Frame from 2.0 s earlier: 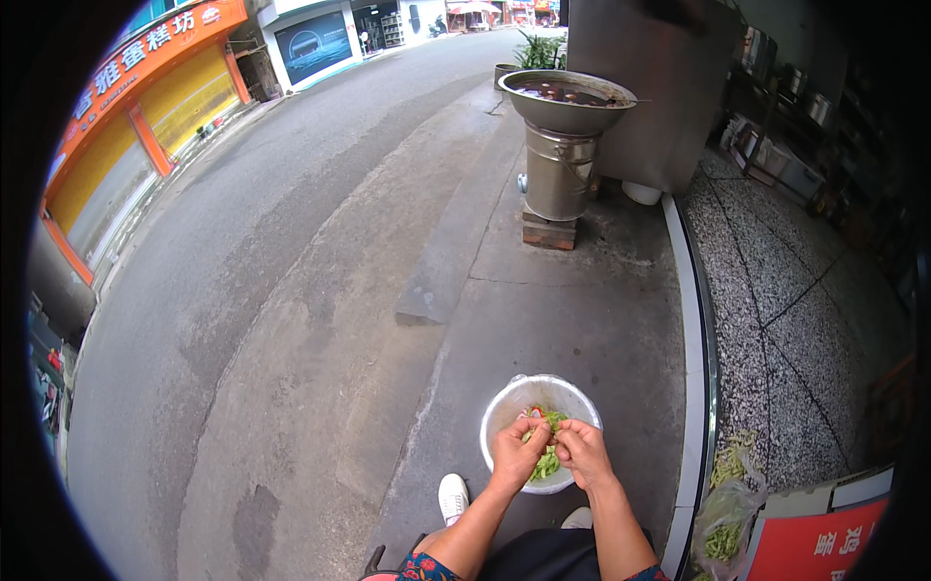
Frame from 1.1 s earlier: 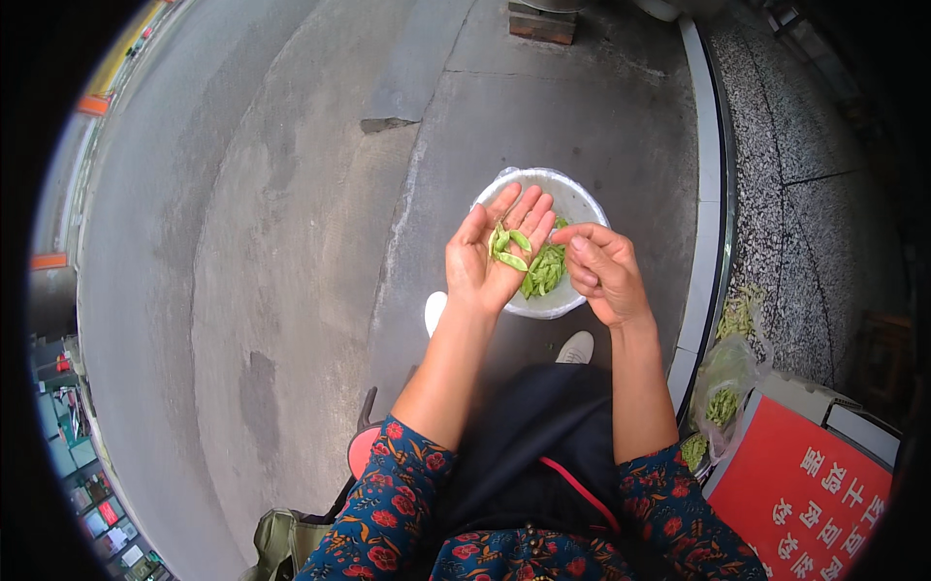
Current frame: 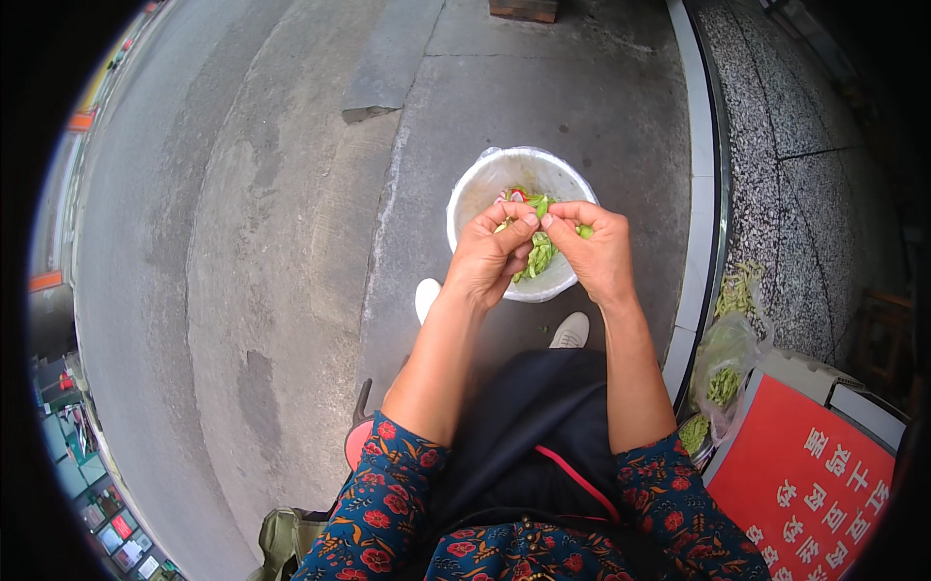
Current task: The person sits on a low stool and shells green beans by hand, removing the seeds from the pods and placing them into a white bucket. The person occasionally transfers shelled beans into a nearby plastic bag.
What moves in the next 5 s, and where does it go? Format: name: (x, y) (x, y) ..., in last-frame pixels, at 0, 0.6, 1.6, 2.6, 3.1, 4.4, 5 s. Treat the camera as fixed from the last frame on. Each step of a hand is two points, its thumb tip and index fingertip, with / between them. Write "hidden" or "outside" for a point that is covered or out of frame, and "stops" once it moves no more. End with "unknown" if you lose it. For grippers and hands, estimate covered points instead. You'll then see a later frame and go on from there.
handful of green bean pods: (503, 228) (508, 230) (511, 230) (499, 227) (475, 221) (499, 226) (502, 227)
handful of shelled green beans: (583, 231) (588, 231) (586, 237) (562, 233) (580, 242) (581, 230) (574, 240)
green bean pod: (541, 211) (549, 215) (547, 227) (535, 229) hidden hidden hidden
left hand: (535, 216)/(534, 218) (542, 220)/(541, 223) (542, 219)/(543, 229) (526, 210)/(528, 219) (506, 202)/(505, 206) (533, 212)/(536, 214) (535, 212)/(538, 221)
right hand: (548, 217)/(546, 214) (557, 218)/(552, 218) (554, 228)/(557, 234) (539, 227)/(538, 238) (572, 215)/(553, 214) (550, 217)/(543, 227) (547, 217)/(541, 231)

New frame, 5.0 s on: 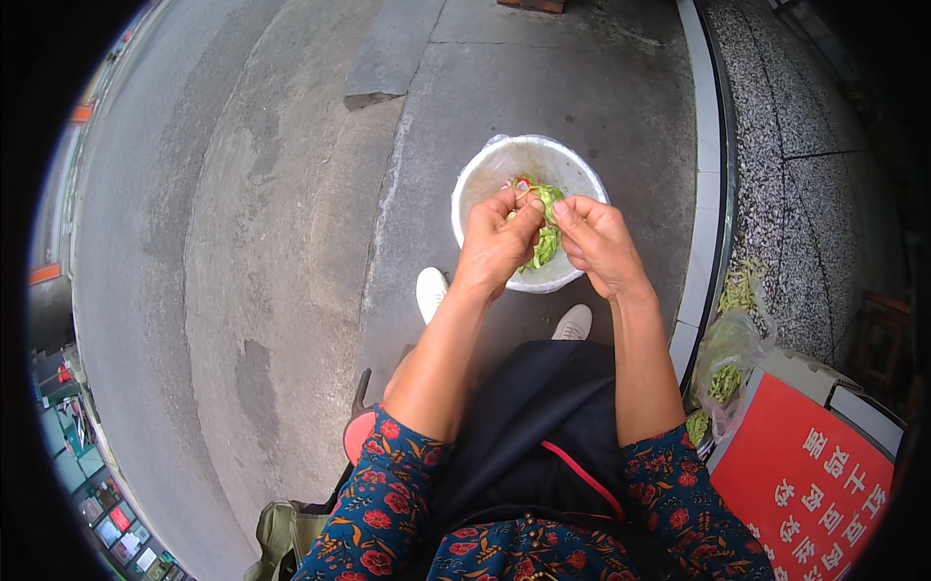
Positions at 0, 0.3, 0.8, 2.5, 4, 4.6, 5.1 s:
handful of shelled green beans: (584, 231) (580, 236) (573, 244) (594, 229) (577, 248) (593, 248) (571, 228)
pale green bean pod: hidden hidden hidden hidden hidden (512, 210) (535, 210)
left hand: (545, 201)/(547, 210) (552, 213)/(552, 217) (543, 208)/(544, 216) (545, 215)/(543, 222) (547, 217)/(547, 222) (512, 187)/(525, 173) (522, 199)/(532, 169)
right hand: (557, 206)/(550, 220) (561, 206)/(555, 226) (563, 218)/(553, 226) (565, 227)/(562, 238) (560, 214)/(554, 236) (577, 214)/(558, 224) (539, 220)/(537, 221)

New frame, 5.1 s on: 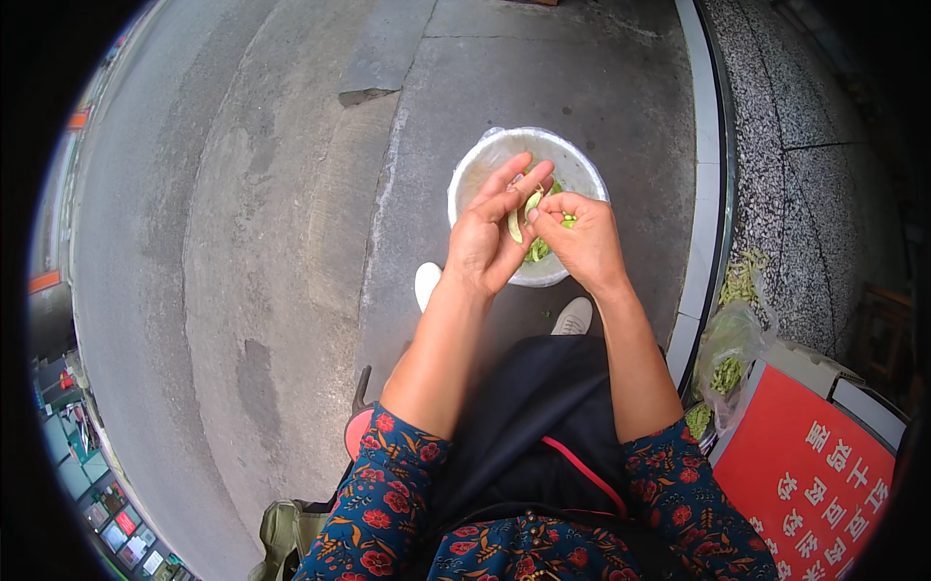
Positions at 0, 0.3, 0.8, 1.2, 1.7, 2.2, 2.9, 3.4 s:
handful of green bean pods: (516, 224) (514, 225) (509, 227) (521, 224) (495, 216) hidden hidden hidden
handful of shelled green beans: (569, 221) (587, 221) (604, 212) (566, 234) hidden hidden hidden hidden
pale green bean pod: (532, 203) (546, 204) (562, 195) (528, 219) hidden hidden hidden hidden
left hand: (519, 192)/(528, 161) (537, 207)/(539, 208) (503, 173)/(535, 175) (485, 170)/(536, 166) (477, 174)/(514, 171) (519, 195)/(527, 191) (479, 218)/(478, 219) (329, 316)/(345, 303)
right hand: (536, 214)/(534, 215) (558, 211)/(553, 218) (571, 204)/(565, 210) (533, 236)/(534, 236) (503, 231)/(516, 243) (734, 260)/(737, 268) (701, 423)/(690, 429) (704, 424)/(698, 423)

